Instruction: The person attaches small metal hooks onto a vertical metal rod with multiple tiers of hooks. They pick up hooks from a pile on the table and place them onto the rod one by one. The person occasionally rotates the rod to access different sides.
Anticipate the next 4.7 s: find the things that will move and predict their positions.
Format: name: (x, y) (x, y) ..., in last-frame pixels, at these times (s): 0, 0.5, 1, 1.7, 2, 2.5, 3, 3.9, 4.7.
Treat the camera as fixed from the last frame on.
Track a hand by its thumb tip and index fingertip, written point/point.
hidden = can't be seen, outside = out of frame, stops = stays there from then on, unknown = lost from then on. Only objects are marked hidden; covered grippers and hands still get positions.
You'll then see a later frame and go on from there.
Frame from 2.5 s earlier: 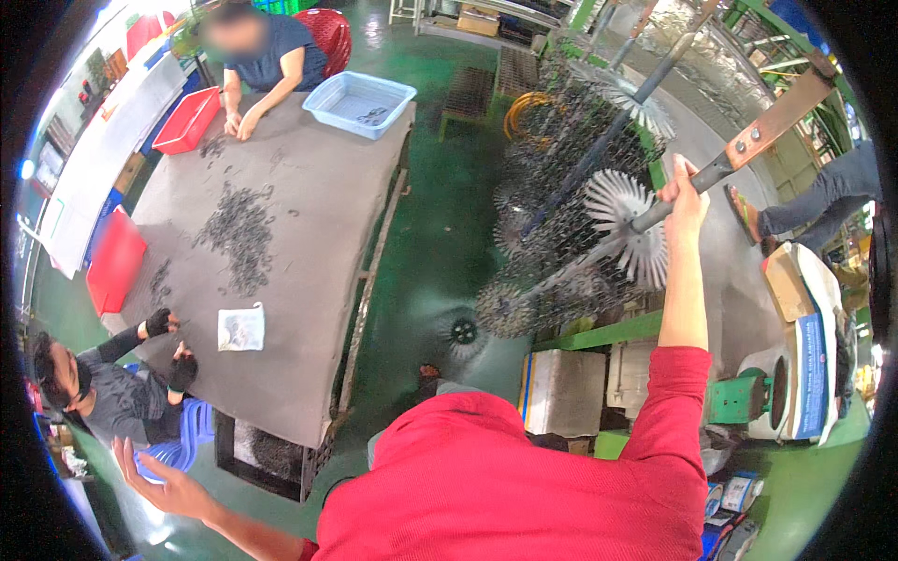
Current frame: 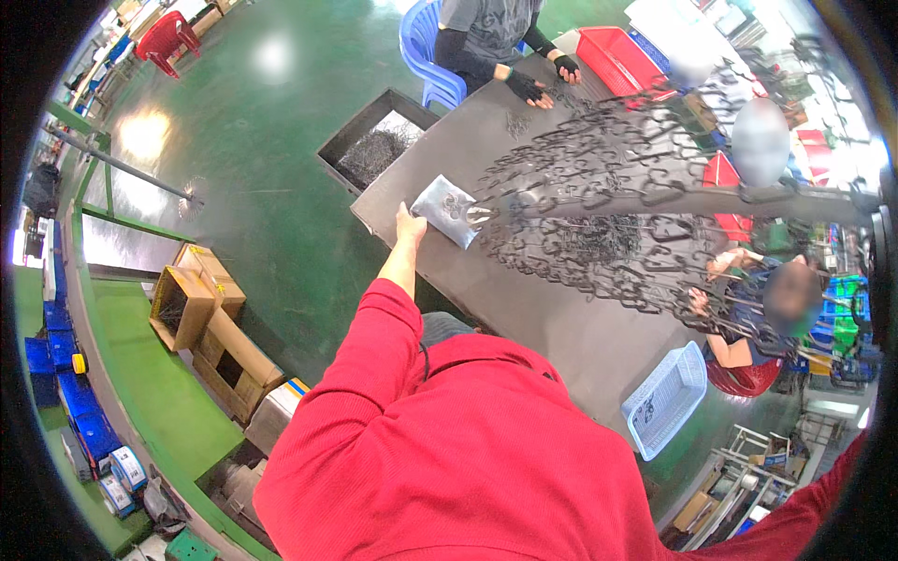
metal rod rack with tiers of hooks: hidden hidden (570, 52) (690, 17) (726, 17) (717, 22) (703, 13) (748, 50) outside
left hand: (418, 217)/(397, 205) (314, 184)/(312, 174) unknown

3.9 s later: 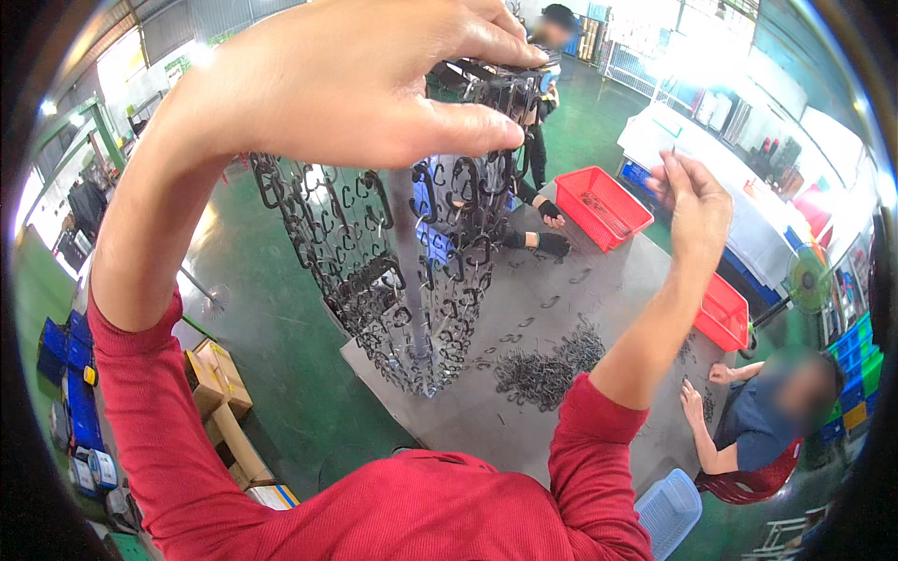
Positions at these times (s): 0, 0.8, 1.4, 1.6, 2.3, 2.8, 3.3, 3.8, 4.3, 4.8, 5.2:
metal rod rack with tiers of hooks: (406, 245) (404, 184) (367, 217) (375, 219) (373, 240) (369, 217) (376, 218) (439, 238) (465, 284) (452, 284) (463, 294)
left hand: (507, 152)/(536, 56) (432, 119)/(506, 41) (461, 121)/(475, 38) (472, 120)/(481, 31) (445, 140)/(494, 55) (429, 123)/(470, 52) (427, 127)/(490, 53) (578, 128)/(547, 41) (578, 175)/(600, 49) (590, 175)/(566, 55) (591, 210)/(620, 61)
right hand: (665, 163)/(663, 154) (516, 78)/(498, 77) (647, 148)/(642, 139) (640, 158)/(645, 141) (546, 89)/(527, 80) (578, 131)/(576, 111) (564, 105)/(546, 95) (605, 116)/(590, 96) (683, 143)/(669, 127) (584, 101)/(558, 82) (586, 99)/(563, 94)

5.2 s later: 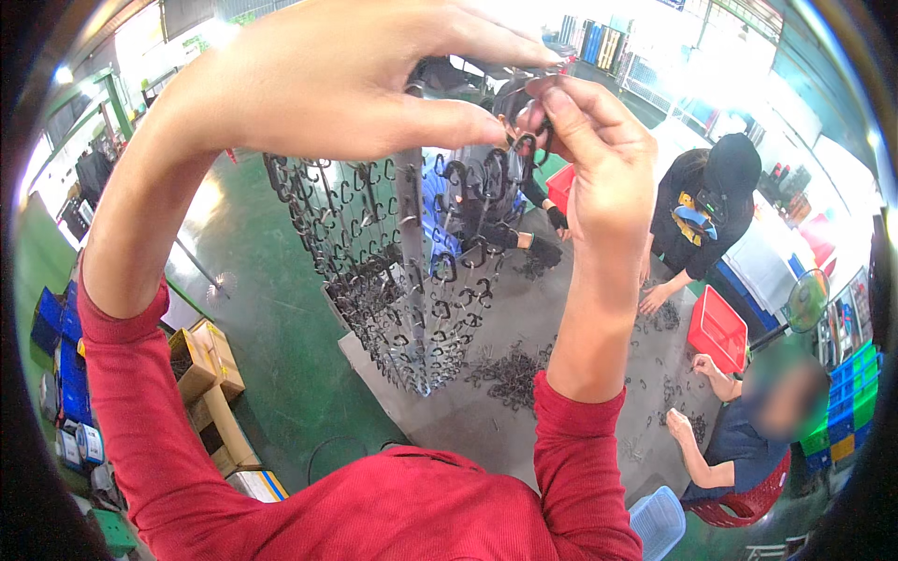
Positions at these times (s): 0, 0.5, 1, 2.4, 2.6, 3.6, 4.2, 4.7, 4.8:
metal rod rack with tiers of hooks: (411, 238) (484, 266) (444, 238) (402, 200) (399, 207) (372, 204) (373, 192) (394, 190) (383, 196)
left hand: (514, 165)/(562, 50) (609, 190)/(649, 96) (607, 130)/(591, 57) (507, 136)/(549, 44) (477, 138)/(538, 44) (422, 110)/(471, 50) (463, 102)/(471, 47) (465, 118)/(504, 45) (466, 113)/(493, 38)
right hand: (551, 91)/(531, 87) (649, 135)/(626, 119) (684, 192)/(690, 176) (529, 87)/(509, 79) (549, 88)/(533, 81) (493, 81)/(475, 75) (594, 127)/(597, 111) (557, 99)/(540, 95) (611, 119)/(597, 113)

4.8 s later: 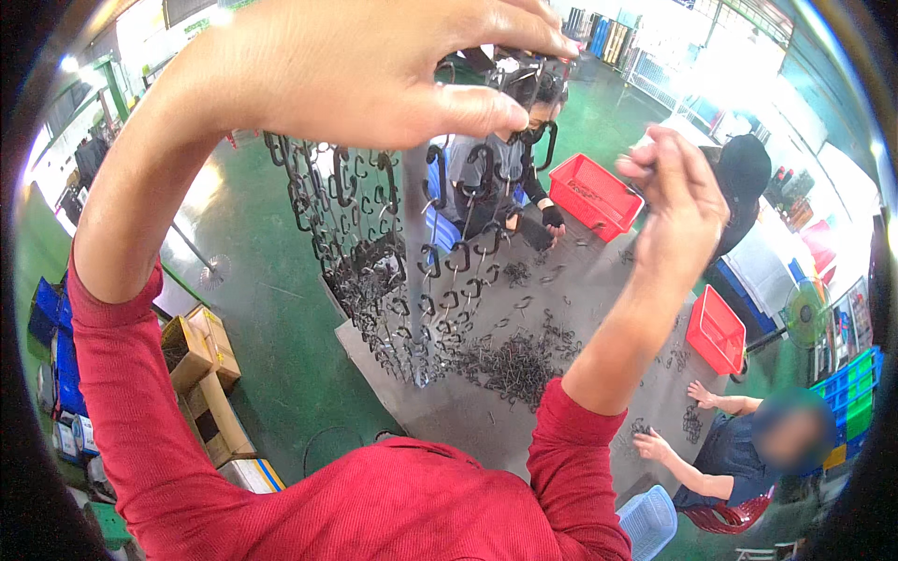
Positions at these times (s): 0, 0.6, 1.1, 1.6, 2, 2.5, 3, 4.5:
metal rod rack with tiers of hooks: (415, 231) (465, 246) (452, 236) (479, 242) (474, 245) (505, 244) (455, 240) (490, 258)
left hand: (545, 135)/(571, 32) (605, 172)/(627, 65) (564, 111)/(581, 25) (618, 171)/(662, 62) (615, 133)/(624, 51) (616, 159)/(676, 67) (557, 119)/(581, 32) (625, 178)/(662, 69)
right hand: (669, 142)/(652, 131) (606, 97)/(584, 82) (716, 188)/(721, 176) (626, 99)/(611, 82) (730, 181)/(725, 170) (638, 117)/(612, 98) (705, 162)/(698, 145) (615, 109)/(594, 92)

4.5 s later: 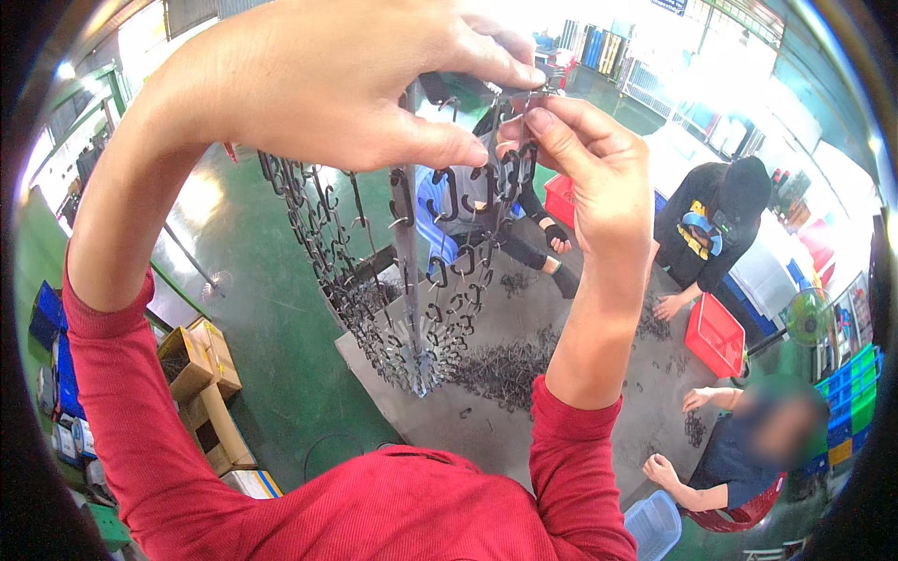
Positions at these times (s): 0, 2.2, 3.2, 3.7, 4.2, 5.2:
metal rod rack with tiers of hooks: (406, 241) (413, 246) (418, 256) (422, 250) (412, 252) (413, 245)
left hand: (496, 168)/(558, 72) (488, 141)/(562, 74) (471, 138)/(556, 77) (472, 143)/(554, 78) (518, 158)/(562, 64) (528, 154)/(549, 63)
right hand: (544, 115)/(526, 102) (663, 169)/(655, 154) (665, 172)/(656, 158) (559, 129)/(541, 114) (668, 183)/(673, 173) (678, 190)/(685, 179)

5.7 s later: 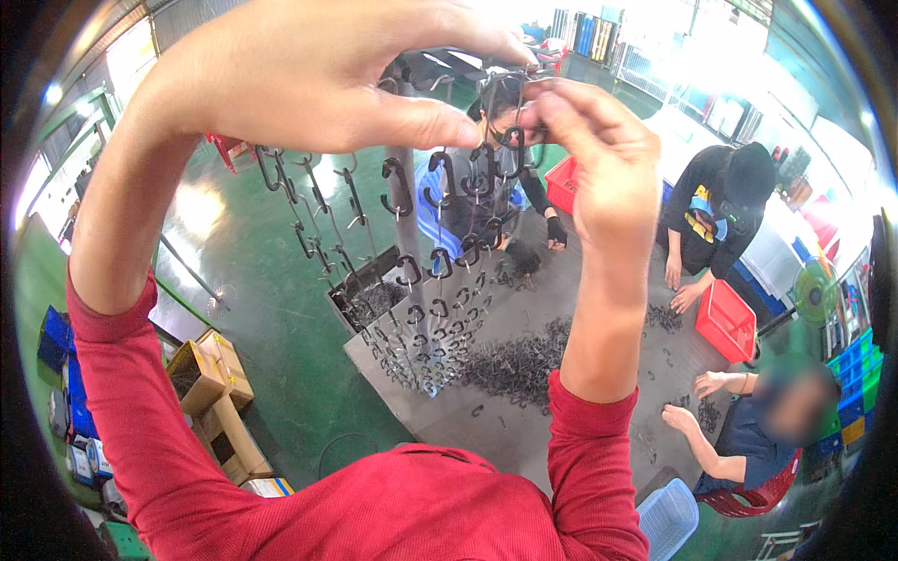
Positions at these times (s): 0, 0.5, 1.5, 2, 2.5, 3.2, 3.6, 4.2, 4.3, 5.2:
metal rod rack with tiers of hooks: (407, 236) (383, 242) (388, 246) (395, 260) (421, 266) (393, 252) (405, 258) (411, 261) (404, 264) (395, 273)
left hand: (509, 171)/(552, 55) (497, 121)/(500, 23) (490, 121)/(515, 26) (488, 166)/(550, 55) (551, 169)/(583, 79) (513, 137)/(504, 47) (452, 153)/(535, 62) (525, 139)/(534, 41) (519, 134)/(521, 43) (509, 154)/(518, 51)
right hand: (556, 99)/(540, 88) (630, 136)/(629, 114) (705, 179)/(713, 172) (552, 95)/(532, 90) (605, 111)/(587, 99) (610, 126)/(604, 107) (548, 97)/(532, 89) (695, 170)/(701, 153) (652, 145)/(651, 123) (685, 192)/(696, 169)

